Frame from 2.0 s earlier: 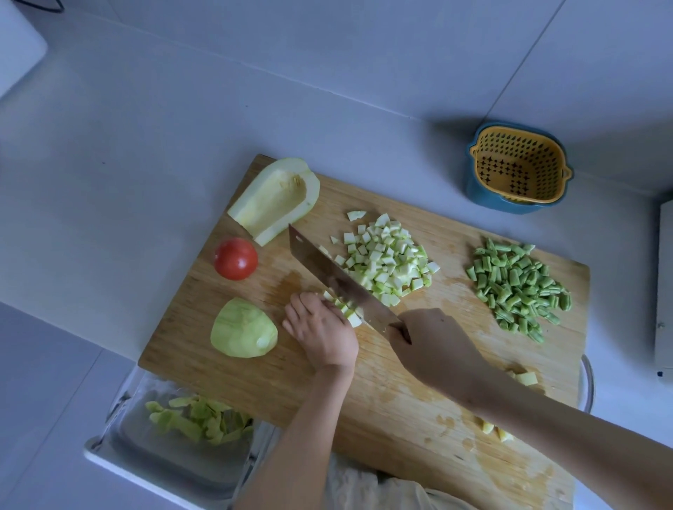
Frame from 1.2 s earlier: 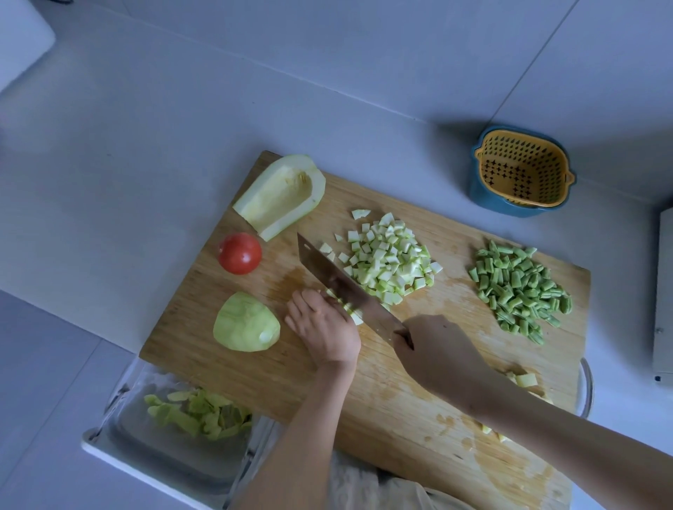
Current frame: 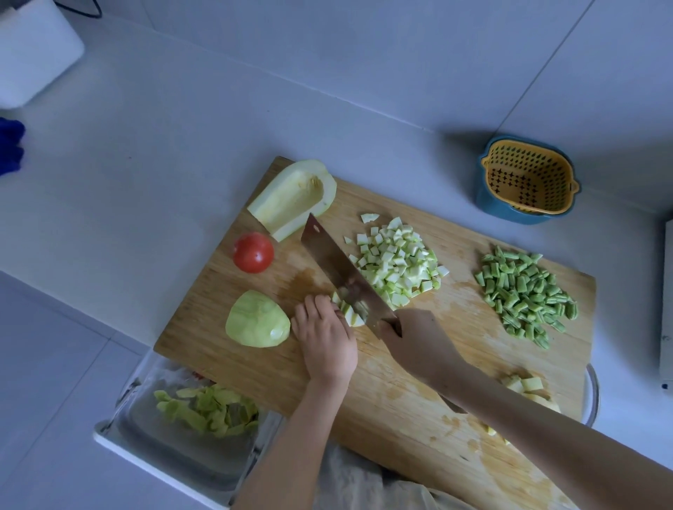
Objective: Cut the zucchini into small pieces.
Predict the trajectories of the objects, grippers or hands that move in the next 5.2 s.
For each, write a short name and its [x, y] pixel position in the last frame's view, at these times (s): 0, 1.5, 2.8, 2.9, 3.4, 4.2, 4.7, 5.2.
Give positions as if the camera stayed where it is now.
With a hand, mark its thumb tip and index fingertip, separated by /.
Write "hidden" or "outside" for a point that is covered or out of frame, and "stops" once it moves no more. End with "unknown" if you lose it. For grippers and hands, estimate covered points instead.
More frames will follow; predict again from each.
cleaver with wooden handle: [357, 289] [343, 292] [371, 278] [377, 274] [406, 300] [443, 292] [480, 277] [467, 272]
bunch of zucchini strips: [346, 311] [342, 316] [356, 295] [362, 293] hidden hidden hidden hidden
left hand: [328, 311]/[333, 311] [323, 317]/[329, 316] [341, 298]/[346, 299] [342, 290]/[347, 294] [396, 260]/[390, 250] [386, 247]/[391, 248] [363, 213]/[366, 226] [432, 251]/[434, 223]
right hand: [386, 319]/[399, 345] [376, 323]/[388, 345] [405, 311]/[424, 332] [411, 308]/[433, 330] [427, 327]/[447, 303] [484, 316]/[484, 298] [540, 303]/[552, 285] [508, 321]/[525, 296]

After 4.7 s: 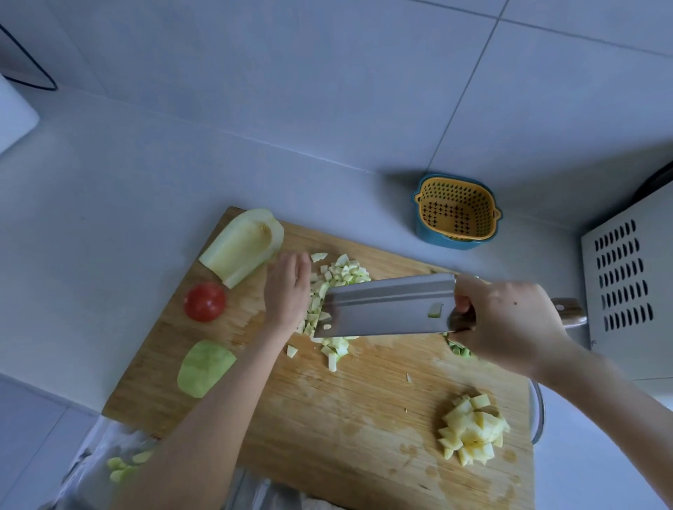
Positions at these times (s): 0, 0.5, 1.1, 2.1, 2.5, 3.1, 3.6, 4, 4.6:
cleaver with wooden handle: [410, 306] [400, 302] [412, 295] [298, 355] [328, 320] [333, 354] [307, 345] [299, 350] [296, 337]
rounded peeled zucchini chunk: [204, 368] [204, 368] [204, 368] [235, 374] [276, 370] [283, 361] [289, 365] [288, 368] [292, 360]
left hand: [306, 255]/[311, 267] [369, 285]/[371, 259] [334, 271]/[324, 249] [251, 385]/[216, 342] [286, 377]/[257, 339] [287, 364]/[265, 344] [291, 378]/[265, 358] [290, 371]/[273, 357] [293, 361]/[274, 358]
right hand: [463, 325]/[467, 308] [442, 344]/[449, 320] [462, 335]/[467, 316] [332, 374]/[344, 395] [361, 341]/[372, 360] [356, 376]/[353, 375] [355, 374]/[362, 399] [347, 380]/[351, 405] [336, 352]/[350, 370]

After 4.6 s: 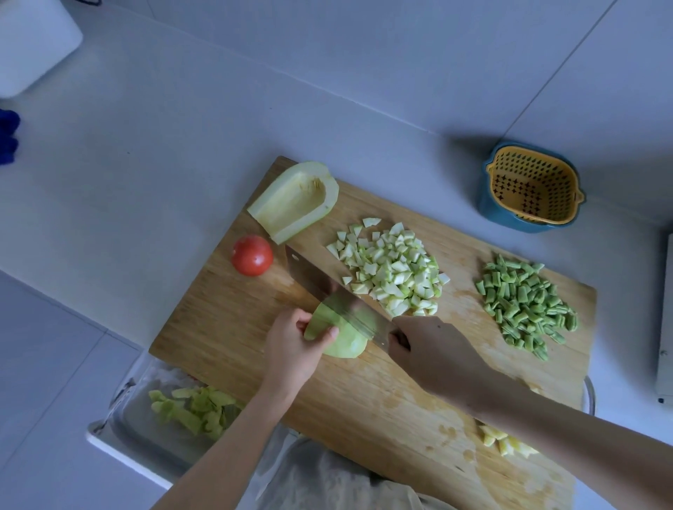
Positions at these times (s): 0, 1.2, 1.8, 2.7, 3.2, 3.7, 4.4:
cleaver with wooden handle: [349, 306] [338, 312] [340, 317] [346, 325] [342, 318] [340, 327] [357, 318]
left hand: [338, 328]/[318, 323] [328, 324]/[313, 316] [325, 324]/[311, 316] [328, 324]/[317, 329] [327, 324]/[313, 324] [326, 326]/[311, 325] [285, 293]/[335, 296]
right hand: [391, 327]/[405, 349] [379, 339]/[390, 363] [392, 339]/[404, 365] [395, 348]/[412, 376] [385, 340]/[398, 362] [379, 358]/[387, 375] [392, 384]/[410, 376]

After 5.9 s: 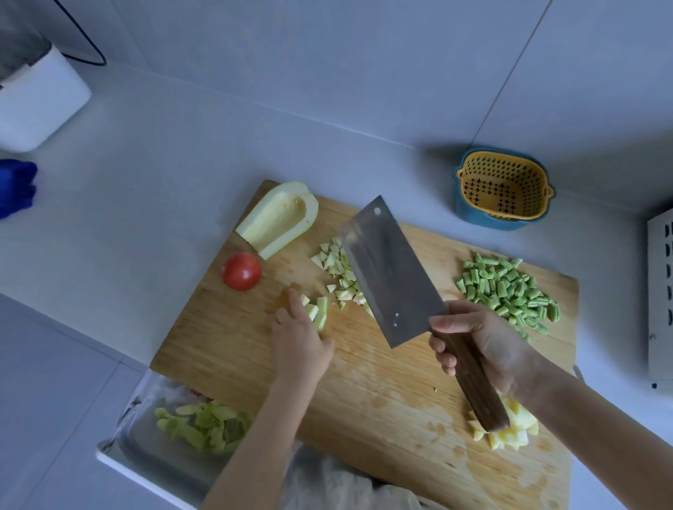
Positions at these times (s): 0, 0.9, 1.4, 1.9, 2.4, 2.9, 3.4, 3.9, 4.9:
cleaver with wooden handle: [400, 286] [337, 305] [345, 309] [349, 301] [342, 306] [337, 307] [335, 300] [335, 306] [324, 315]
rounded peeled zucchini chunk: [313, 313] [297, 322] [325, 332] [319, 328] [321, 325] [321, 321] [320, 322] [320, 325] [322, 333]
left hand: [329, 332]/[286, 286] [320, 334]/[278, 310] [315, 323]/[311, 308] [334, 344]/[303, 311] [334, 327]/[300, 301] [293, 315]/[301, 318] stops
right hand: [425, 332]/[432, 328] [367, 334]/[374, 340] [380, 339]/[385, 346] [386, 331]/[394, 345] [377, 332]/[387, 350] [376, 335]/[390, 360] [378, 333]/[388, 357] [375, 339]/[384, 360] [356, 339]/[365, 361]

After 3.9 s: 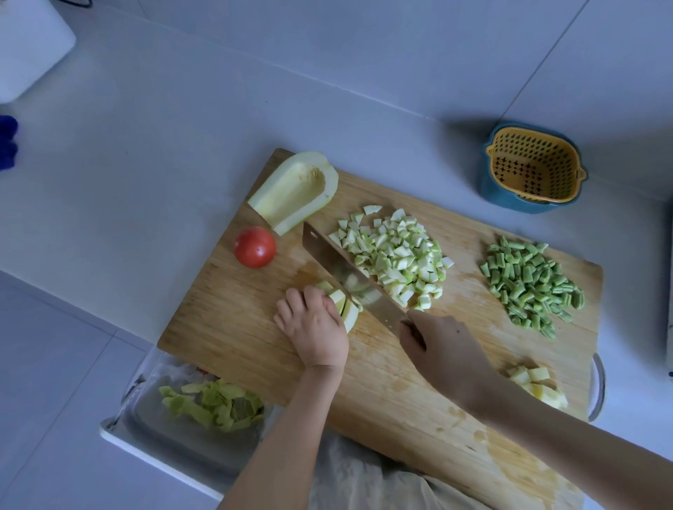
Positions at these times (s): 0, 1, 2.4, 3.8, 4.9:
cleaver with wooden handle: [362, 287] [347, 296] [376, 281] [360, 300] [365, 301]
rounded peeled zucchini chunk: [340, 306] [342, 315] [368, 306] [358, 312] [345, 315]
left hand: [316, 300]/[319, 304] [314, 298]/[318, 302] [340, 286]/[343, 287] [333, 305]/[334, 302] [319, 299]/[323, 301]
right hand: [403, 322]/[416, 345] [382, 322]/[391, 345] [413, 310]/[427, 329] [399, 327]/[409, 351] [408, 337]/[420, 363]

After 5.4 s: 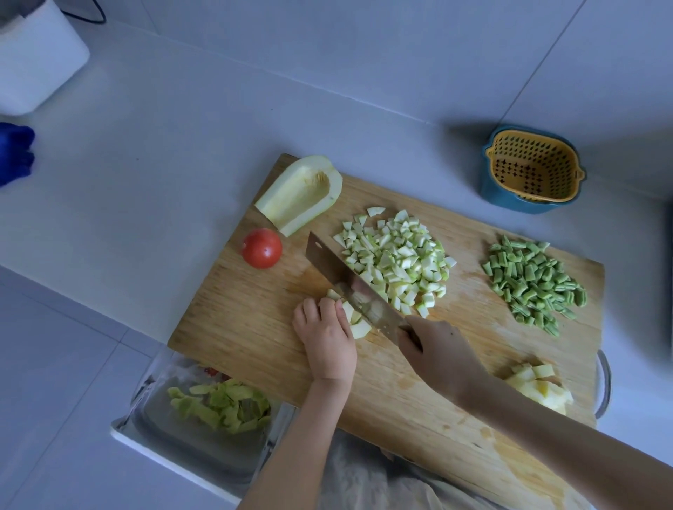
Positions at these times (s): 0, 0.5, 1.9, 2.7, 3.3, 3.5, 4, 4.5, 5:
cleaver with wooden handle: [363, 298] [357, 302] [353, 303] [349, 300] [377, 285] [401, 284] [416, 261] [416, 265] [405, 298]
left hand: [331, 301]/[336, 311] [332, 302]/[336, 314] [330, 327]/[333, 329] [325, 331]/[332, 333] [336, 306]/[335, 309] [354, 266]/[343, 271] [386, 270]/[368, 281] [334, 255]/[338, 268] [426, 277]/[413, 251]
right hand: [401, 328]/[411, 352] [395, 332]/[402, 356] [387, 332]/[395, 356] [384, 335]/[388, 361] [409, 320]/[415, 345] [428, 315]/[436, 327] [431, 298]/[435, 314] [443, 301]/[450, 322] [449, 338]/[450, 315]

